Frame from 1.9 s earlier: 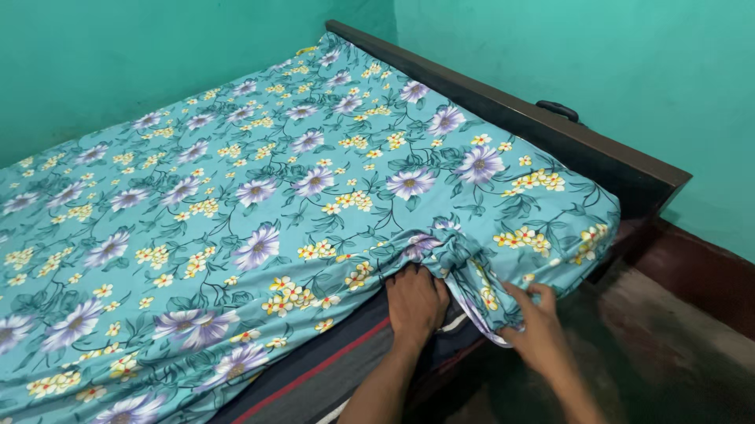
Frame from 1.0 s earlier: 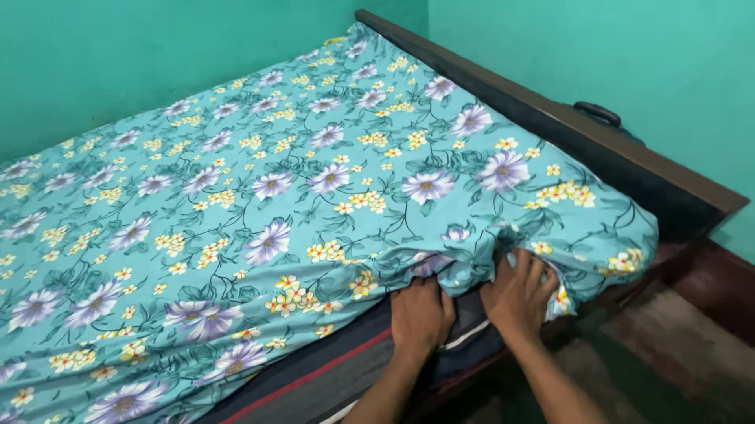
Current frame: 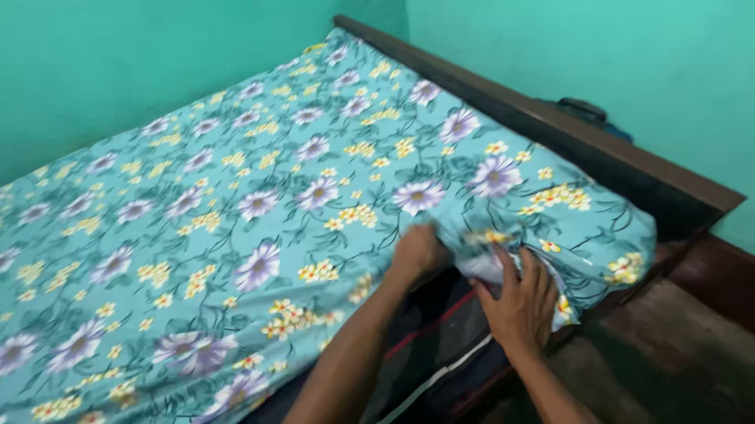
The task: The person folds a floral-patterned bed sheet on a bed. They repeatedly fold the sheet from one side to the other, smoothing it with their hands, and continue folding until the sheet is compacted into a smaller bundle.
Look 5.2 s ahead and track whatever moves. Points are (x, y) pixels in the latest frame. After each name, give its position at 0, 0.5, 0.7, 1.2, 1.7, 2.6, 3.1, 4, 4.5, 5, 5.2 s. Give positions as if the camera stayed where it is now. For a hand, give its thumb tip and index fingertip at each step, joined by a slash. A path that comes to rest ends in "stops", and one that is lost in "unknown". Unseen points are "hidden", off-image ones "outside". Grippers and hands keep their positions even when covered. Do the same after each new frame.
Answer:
teal floral bed sheet: (278, 219) (279, 209) (280, 212) (291, 216) (290, 212) (299, 222) (289, 217) stops
left hand: (440, 249)/(433, 231) (477, 287)/(456, 266) (480, 289)/(468, 265) (483, 286)/(462, 274) (486, 288)/(469, 284) (486, 292)/(467, 281) (486, 291)/(469, 285) (483, 290)/(469, 288) (482, 285)/(465, 280) (513, 290)/(504, 259) (518, 294)/(511, 263)
right hand: (476, 284)/(501, 249) (498, 274)/(512, 266) (501, 269)/(515, 261) (502, 280)/(511, 277) (575, 321)/(561, 319) (585, 345)/(595, 337) (572, 317)/(575, 301) (568, 304)/(563, 297) (508, 288)/(514, 244) (528, 276)/(541, 250) (530, 274)/(535, 257)

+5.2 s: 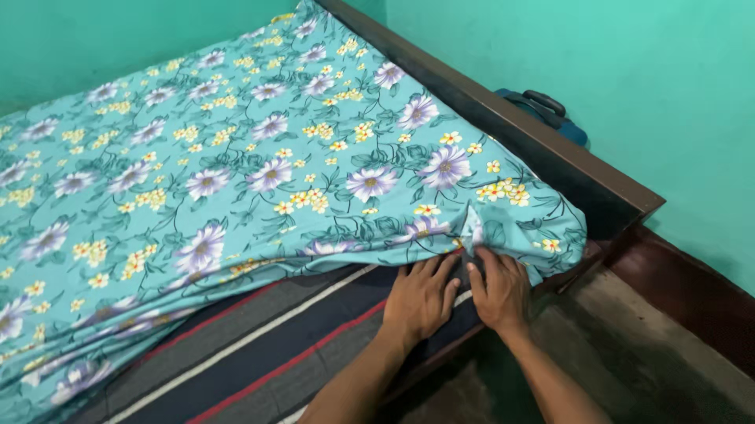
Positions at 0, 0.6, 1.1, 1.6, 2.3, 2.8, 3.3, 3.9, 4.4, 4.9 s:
left hand: (457, 285)/(453, 255) (465, 256)/(449, 250) (472, 254)/(455, 245) (464, 251)/(449, 242) (468, 254)/(448, 247) (471, 257)/(447, 246) (464, 257)/(448, 248) (479, 261)/(448, 249) (478, 266)/(447, 245) (480, 272)/(456, 247)
right hand: (471, 265)/(477, 249) (481, 272)/(480, 262) (498, 275)/(502, 266) (532, 287)/(527, 286) (528, 295)/(533, 293) (564, 323)/(571, 316) (566, 337)/(574, 311) (671, 285)/(675, 266) (502, 272)/(503, 238) (502, 271)/(501, 240)

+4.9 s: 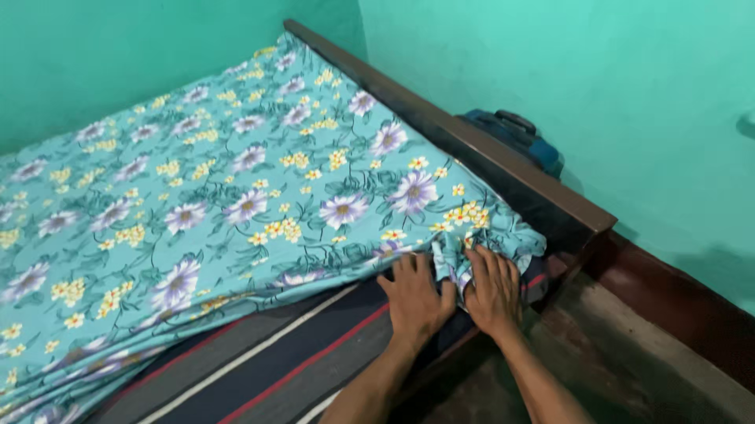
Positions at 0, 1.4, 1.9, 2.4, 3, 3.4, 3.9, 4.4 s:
left hand: (450, 282)/(426, 259) (469, 280)/(458, 262) (423, 251)/(408, 239) (509, 273)/(463, 226) (428, 195)/(417, 172) (474, 248)/(444, 219) (435, 239)/(423, 219) (432, 247)/(418, 245)
right hand: (473, 279)/(469, 249) (481, 265)/(487, 247) (465, 264)/(478, 252) (456, 272)/(464, 254) (468, 262)/(482, 242) (467, 259)/(478, 243) (466, 251)/(480, 237) (471, 262)/(490, 243)

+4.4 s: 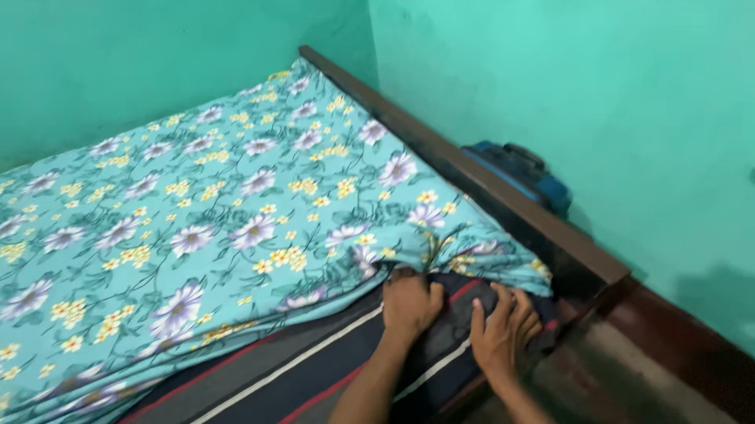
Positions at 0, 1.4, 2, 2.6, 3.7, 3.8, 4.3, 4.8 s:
teal floral bed sheet: (216, 253) (211, 250) (213, 259) (222, 246) (209, 246) (210, 246) (211, 229) (231, 237)
left hand: (436, 284)/(422, 279) (431, 274)/(421, 281) (432, 274)/(424, 281) (436, 272)/(426, 279) (442, 287)/(429, 276) (442, 287)/(429, 276) (444, 283)/(416, 248) (468, 265)/(461, 231)
right hand: (477, 303)/(497, 284) (538, 258)/(531, 264) (514, 263)/(514, 255) (500, 261)/(507, 244) (513, 265)/(520, 230) (512, 263)/(519, 231) (501, 265)/(507, 241) (518, 253)/(520, 236)

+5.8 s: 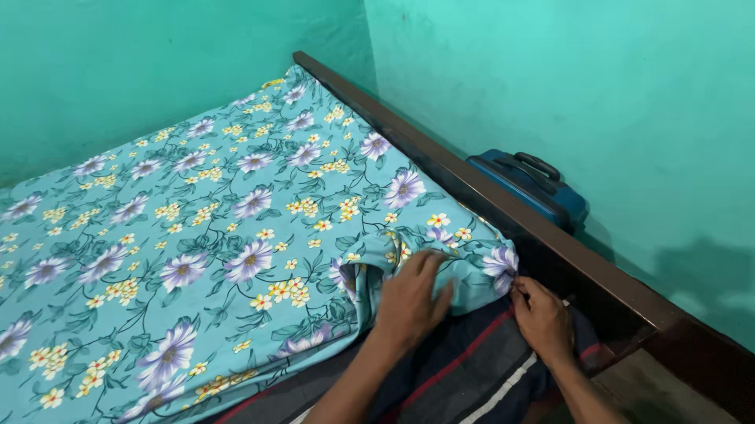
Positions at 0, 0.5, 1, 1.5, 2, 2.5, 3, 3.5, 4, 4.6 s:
left hand: (450, 289)/(442, 255) (444, 297)/(445, 274) (470, 305)/(458, 314) (468, 300)/(456, 316) (469, 300)/(458, 316) (469, 302)/(459, 318) (470, 302)/(458, 319) (468, 304)/(459, 320) (467, 301)/(456, 300) (455, 288)/(429, 258)
right hand: (514, 290)/(517, 280) (519, 289)/(522, 285) (521, 286)/(517, 271) (513, 269)/(512, 265) (484, 260)/(500, 240) (489, 237)/(495, 229) (463, 239)/(492, 221) (471, 228)/(473, 210) (487, 244)/(498, 231) (480, 243)/(491, 233)

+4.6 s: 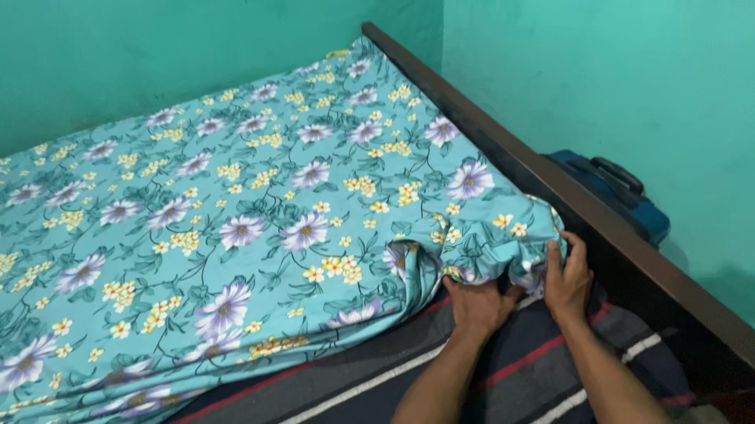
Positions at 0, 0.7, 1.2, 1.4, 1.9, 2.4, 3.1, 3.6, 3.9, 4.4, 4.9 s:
teal floral bed sheet: (265, 251) (264, 252) (266, 247) (263, 247) (267, 249) (270, 256) (265, 242) (239, 232) stops
left hand: (518, 287)/(493, 251) (437, 262)/(415, 238) (464, 320)/(463, 296) (435, 292)/(424, 283) (440, 290)/(427, 293) (446, 313)/(434, 294) (330, 250)/(316, 226) (361, 308)/(346, 272) (279, 351)/(265, 319) outside/(88, 421) outside
right hand: (551, 242)/(563, 234) (539, 247)/(544, 248) (543, 246)/(544, 250) (543, 244)/(547, 244) (482, 284)/(498, 248) (444, 288)/(444, 280) (418, 303)/(432, 280) (426, 308)/(440, 287) (438, 295)/(452, 284) (271, 352)/(281, 334) (115, 410)/(83, 368)

